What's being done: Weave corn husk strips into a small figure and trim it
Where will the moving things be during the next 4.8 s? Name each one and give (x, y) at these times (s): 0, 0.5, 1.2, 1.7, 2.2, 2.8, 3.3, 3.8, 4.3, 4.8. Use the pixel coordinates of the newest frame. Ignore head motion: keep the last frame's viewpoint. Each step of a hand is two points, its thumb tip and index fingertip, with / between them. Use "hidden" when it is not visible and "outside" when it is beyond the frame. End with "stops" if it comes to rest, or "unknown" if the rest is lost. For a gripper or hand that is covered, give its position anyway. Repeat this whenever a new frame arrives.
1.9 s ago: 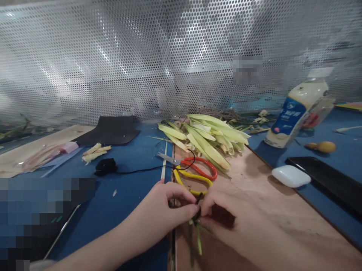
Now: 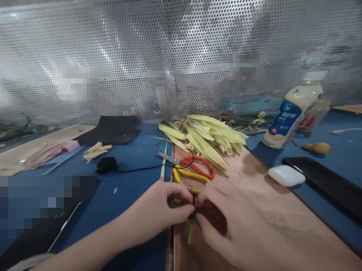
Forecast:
short piece of black string: (195, 205) (194, 206) (194, 205) (193, 206) (192, 211) stops
left hand: (194, 209)/(195, 214) (194, 208)/(193, 211) (196, 209)/(195, 212) (194, 210)/(195, 212) (188, 210)/(194, 209) (186, 213)/(191, 210) (187, 214)/(192, 210) (185, 206)/(187, 207) (180, 207)/(185, 207) (176, 212)/(175, 210)
right hand: (205, 214)/(204, 214) (211, 199)/(220, 218) (211, 187)/(211, 203) (212, 193)/(205, 197) (205, 212)/(200, 214) (201, 208)/(197, 213) (199, 204)/(195, 209) (204, 204)/(204, 214) (215, 209)/(214, 215) (223, 215)/(217, 219)

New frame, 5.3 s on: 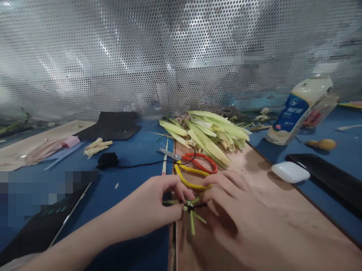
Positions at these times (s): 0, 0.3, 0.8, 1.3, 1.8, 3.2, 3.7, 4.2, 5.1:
short piece of black string: (193, 207) (192, 207) (191, 209) (190, 212) (189, 212) (186, 215) (186, 216) (187, 216) (190, 212)
left hand: (179, 208)/(181, 206) (179, 208)/(181, 206) (181, 206)/(189, 203) (190, 235)/(186, 211) (182, 222)/(185, 211) (177, 206)/(183, 210) (179, 194)/(181, 196) (129, 244)/(123, 243) (174, 214)/(180, 223)
right hand: (216, 215)/(211, 212) (200, 209)/(198, 208) (201, 208)/(201, 214) (202, 207)/(203, 215) (201, 209)/(201, 215) (199, 212)/(189, 205) (199, 211)/(186, 204) (198, 213)/(189, 206) (199, 210)/(196, 209)

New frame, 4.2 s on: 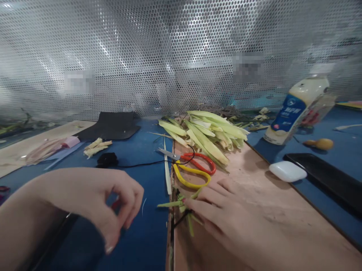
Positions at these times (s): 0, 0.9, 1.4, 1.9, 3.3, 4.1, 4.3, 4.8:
left hand: (127, 242)/(121, 241) (172, 213)/(178, 222) (173, 205)/(178, 208) (184, 211)/(192, 201) (190, 231)/(178, 218) (178, 209)/(180, 206) stops
right hand: (196, 212)/(187, 205) (197, 209)/(194, 208) (196, 210)/(192, 207) (196, 210)/(190, 203) (196, 211)/(198, 211) (194, 208)/(199, 214) (194, 208)/(195, 213) (192, 208)/(196, 211)

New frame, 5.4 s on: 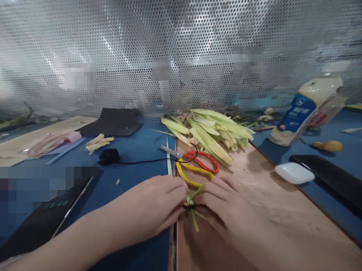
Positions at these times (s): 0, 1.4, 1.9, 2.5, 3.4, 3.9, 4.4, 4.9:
small woven corn husk figure: (189, 202) (187, 198) (191, 202) (191, 201) (194, 203) (196, 204) (197, 203) (197, 210)
short piece of black string: (191, 207) (190, 201) (194, 205) (193, 203) (197, 208) (199, 211) (200, 210) (202, 211)
left hand: (183, 207)/(182, 210) (167, 200)/(173, 204) (187, 223)/(183, 209) (184, 202)/(179, 208) (185, 204)/(185, 211) (187, 216)/(179, 226) (183, 211)/(179, 221) (190, 214)/(187, 221)
right hand: (196, 202)/(201, 211) (214, 197)/(213, 207) (201, 200)/(203, 201) (200, 203)/(201, 208) (206, 210)/(197, 208) (211, 210)/(216, 218) (219, 213)/(217, 217) (216, 209)/(211, 215)

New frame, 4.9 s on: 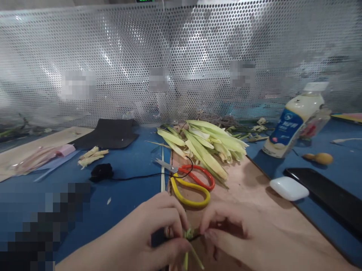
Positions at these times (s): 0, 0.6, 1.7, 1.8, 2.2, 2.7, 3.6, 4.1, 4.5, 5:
small woven corn husk figure: (189, 237) (193, 247) (193, 250) (191, 248) (186, 240) (185, 246) (182, 243) (183, 242) (185, 243) (187, 236)
short piece of black string: (195, 238) (206, 241) (198, 238) (196, 240) (191, 236) (188, 235) (186, 225) (190, 225) (186, 238) (189, 226)
left hand: (182, 242)/(178, 251) (188, 249)/(185, 243) (185, 255)/(192, 266) (184, 248)/(190, 255) (190, 236)/(184, 230) (188, 238)/(188, 236) (190, 237)/(184, 237) (193, 233)/(184, 232) (184, 226)/(194, 208) (181, 236)/(192, 207)
right hand: (210, 235)/(204, 242) (204, 250)/(202, 244) (196, 240)/(199, 242) (197, 239)/(198, 240) (201, 236)/(196, 239) (195, 236)/(192, 237) (196, 241)/(194, 236) (190, 239)/(190, 253) (196, 234)/(195, 251) (193, 227)/(197, 247)

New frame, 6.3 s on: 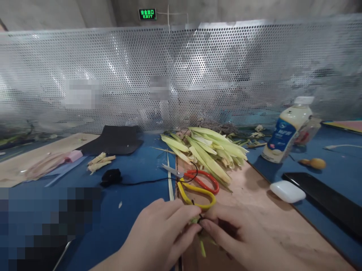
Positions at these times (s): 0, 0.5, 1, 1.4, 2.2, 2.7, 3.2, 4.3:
left hand: (195, 226)/(200, 218) (194, 220)/(193, 223) (195, 223)/(201, 221) (195, 225)/(205, 222) (192, 220)/(205, 226) (195, 227)/(206, 219) (192, 221)/(206, 216) (195, 227)/(205, 215)
right hand: (203, 221)/(211, 239) (203, 221)/(204, 235) (202, 224)/(198, 232) (204, 226)/(201, 239) (205, 223)/(202, 234) (205, 221)/(203, 237) (203, 219)/(202, 234) (204, 222)/(210, 238)

